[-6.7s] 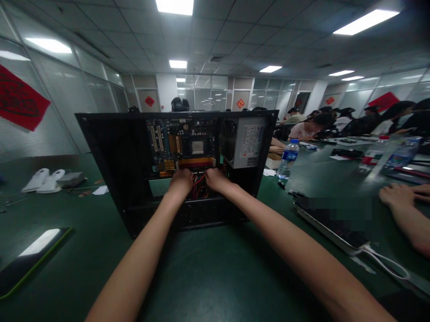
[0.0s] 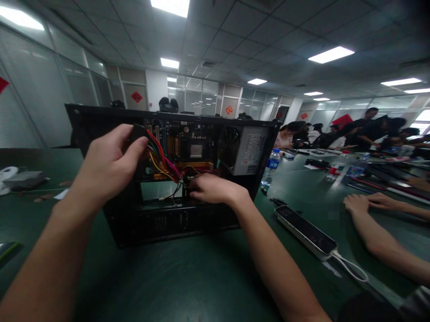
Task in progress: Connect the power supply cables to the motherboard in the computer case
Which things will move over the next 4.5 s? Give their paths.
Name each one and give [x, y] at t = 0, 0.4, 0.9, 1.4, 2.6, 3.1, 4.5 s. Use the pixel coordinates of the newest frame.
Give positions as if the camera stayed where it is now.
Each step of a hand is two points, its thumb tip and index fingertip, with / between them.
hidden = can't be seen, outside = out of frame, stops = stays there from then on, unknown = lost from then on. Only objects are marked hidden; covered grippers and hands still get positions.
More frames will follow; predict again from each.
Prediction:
multicolored power cable bundle with black connector: [159, 157] [156, 159] [151, 153] [156, 155] [193, 180] [186, 182] [199, 172]
left hand: [145, 140]/[143, 146] [144, 143]/[141, 148] [139, 137]/[139, 137] [145, 139]/[147, 133] [190, 186]/[194, 163] [179, 179]/[185, 152] [184, 165]/[188, 160]
right hand: [191, 193]/[192, 192] [184, 180]/[194, 186] [211, 150]/[211, 154] [200, 175]/[198, 176] [189, 165]/[191, 169] [185, 167]/[180, 157] [193, 151]/[191, 138]

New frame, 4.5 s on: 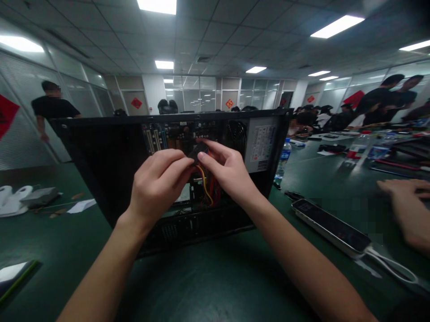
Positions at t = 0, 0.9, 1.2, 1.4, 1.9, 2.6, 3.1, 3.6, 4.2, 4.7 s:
multicolored power cable bundle with black connector: [205, 176] [200, 179] [198, 181] [197, 182] [199, 192] [197, 193] [196, 192] stops
left hand: [188, 170]/[192, 164] [185, 169]/[186, 162] [185, 171]/[187, 163] [188, 171]/[190, 166] [195, 184]/[199, 184] [193, 183]/[195, 182] [193, 182]/[193, 183] [193, 182]/[193, 182] stops
right hand: [196, 154]/[192, 139] [204, 162]/[192, 148] [203, 164]/[193, 153] [203, 168]/[196, 162] [211, 184]/[210, 182] [209, 185]/[208, 183] [208, 186]/[206, 185] [207, 185]/[205, 185] [206, 180]/[204, 178] [208, 180]/[205, 180]

